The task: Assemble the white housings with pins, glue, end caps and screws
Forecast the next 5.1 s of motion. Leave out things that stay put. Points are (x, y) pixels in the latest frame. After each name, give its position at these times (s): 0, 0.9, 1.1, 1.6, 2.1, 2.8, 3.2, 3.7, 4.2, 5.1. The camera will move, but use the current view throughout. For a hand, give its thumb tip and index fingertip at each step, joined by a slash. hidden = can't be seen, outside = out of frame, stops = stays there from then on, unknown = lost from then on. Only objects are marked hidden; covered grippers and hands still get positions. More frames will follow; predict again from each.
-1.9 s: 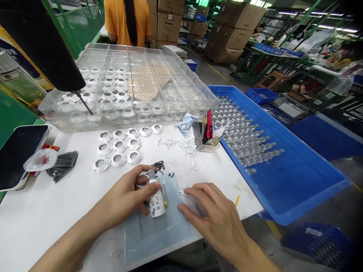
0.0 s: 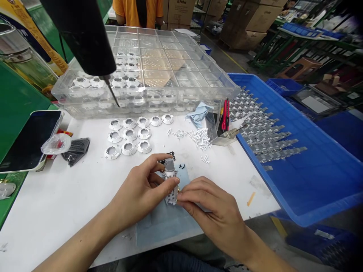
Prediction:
white housing with brass fitting: (171, 185) (181, 179) (171, 176) (176, 188) (167, 172) (169, 178) (170, 186) (173, 190) (175, 191) (158, 167)
white round end cap: (145, 147) (145, 147) (145, 147) (146, 145) (196, 178) (204, 184) (196, 184) (192, 192) (192, 193) (164, 161)
left hand: (178, 177)/(174, 159) (186, 197)/(182, 164) (183, 188)/(181, 160) (187, 212)/(193, 177) (181, 175)/(182, 166) (183, 184)/(181, 167) (187, 197)/(184, 179) (188, 203)/(189, 186) (188, 204)/(190, 185) (169, 180)/(165, 160)
right hand: (183, 202)/(178, 201) (194, 180)/(200, 159) (180, 172)/(180, 155) (150, 150)/(149, 149) (207, 188)/(202, 184) (203, 194)/(200, 170) (199, 196)/(195, 173) (200, 202)/(188, 175) (203, 204)/(187, 178) (206, 172)/(199, 150)

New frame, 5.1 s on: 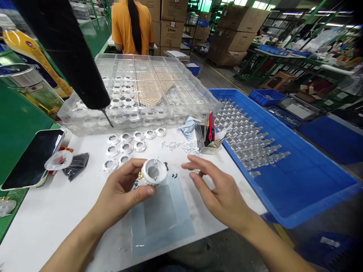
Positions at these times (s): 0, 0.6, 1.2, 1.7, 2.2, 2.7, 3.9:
white housing with brass fitting: (149, 177) (151, 204) (158, 208) (160, 211) (160, 211) (159, 211) (154, 206)
white round end cap: (154, 171) (150, 199) (156, 205) (156, 207) (157, 207) (157, 208) (152, 203)
black electric screwdriver: (67, 47) (67, 47) outside hidden hidden hidden hidden
left hand: (158, 188)/(155, 170) (158, 207)/(154, 186) (171, 212)/(165, 188) (171, 211)/(163, 186) (171, 211)/(163, 185) (171, 211)/(164, 186) (163, 207)/(153, 179)
right hand: (192, 179)/(185, 160) (189, 173)/(180, 165) outside unknown

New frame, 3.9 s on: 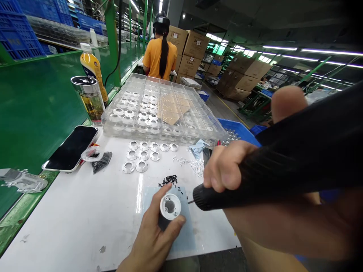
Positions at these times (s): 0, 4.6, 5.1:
white housing with brass fitting: (168, 211) (178, 224) (178, 224)
white round end cap: (170, 206) (180, 221) (180, 221)
left hand: (178, 212)/(169, 187) (190, 227)/(188, 211) (191, 227)/(189, 211)

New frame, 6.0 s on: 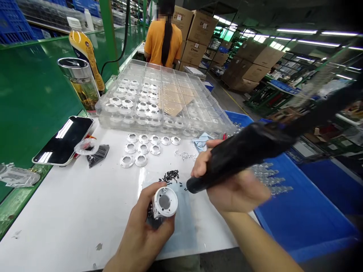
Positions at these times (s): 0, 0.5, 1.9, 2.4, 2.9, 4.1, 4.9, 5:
white housing with brass fitting: (161, 207) (166, 221) (172, 216) (172, 217) (172, 220) (148, 205) stops
white round end cap: (166, 202) (174, 223) (177, 214) (176, 214) (176, 217) (148, 200) (151, 198) (150, 196)
black electric screwdriver: (238, 155) (288, 159) hidden hidden hidden (276, 144) (217, 140) (213, 142)
left hand: (170, 207)/(164, 188) (175, 217)/(177, 213) (185, 216)/(175, 199) (186, 217)/(181, 199) (186, 220)/(182, 203) (164, 199)/(161, 187) (169, 195)/(164, 196) (167, 195)/(163, 196)
right hand: (250, 171)/(209, 143) (316, 160)/(238, 138) unknown

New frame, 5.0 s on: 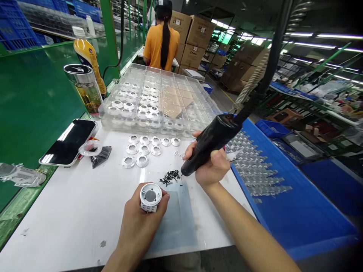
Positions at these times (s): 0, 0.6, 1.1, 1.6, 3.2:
white housing with brass fitting: (150, 202) (150, 198) (162, 185) (157, 191) (151, 199)
white round end cap: (151, 195) (151, 192) (165, 179) (158, 187) (153, 193)
black electric screwdriver: (210, 142) (211, 142) (230, 132) (243, 123) (219, 51)
left hand: (167, 193)/(163, 194) (168, 191)/(164, 190) (172, 179)/(168, 179) (172, 181)/(170, 179) (164, 194)/(159, 181)
right hand: (212, 147)/(194, 135) (217, 147)/(196, 134) (250, 138)/(205, 122) (275, 123)/(222, 112) (259, 51)/(217, 80)

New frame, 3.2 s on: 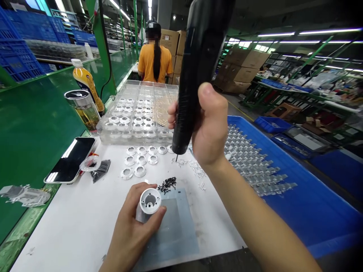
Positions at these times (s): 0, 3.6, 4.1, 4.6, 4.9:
white housing with brass fitting: (148, 207) hidden hidden (267, 212) (267, 212)
white housing with brass fitting: (27, 196) (27, 196) (23, 197) (179, 204) (184, 204)
black electric screwdriver: (196, 68) (123, 50) stops
left hand: (160, 201)/(156, 189) (114, 202)/(111, 201) (34, 186)/(20, 187) (182, 191)/(181, 185) (186, 197)/(181, 184)

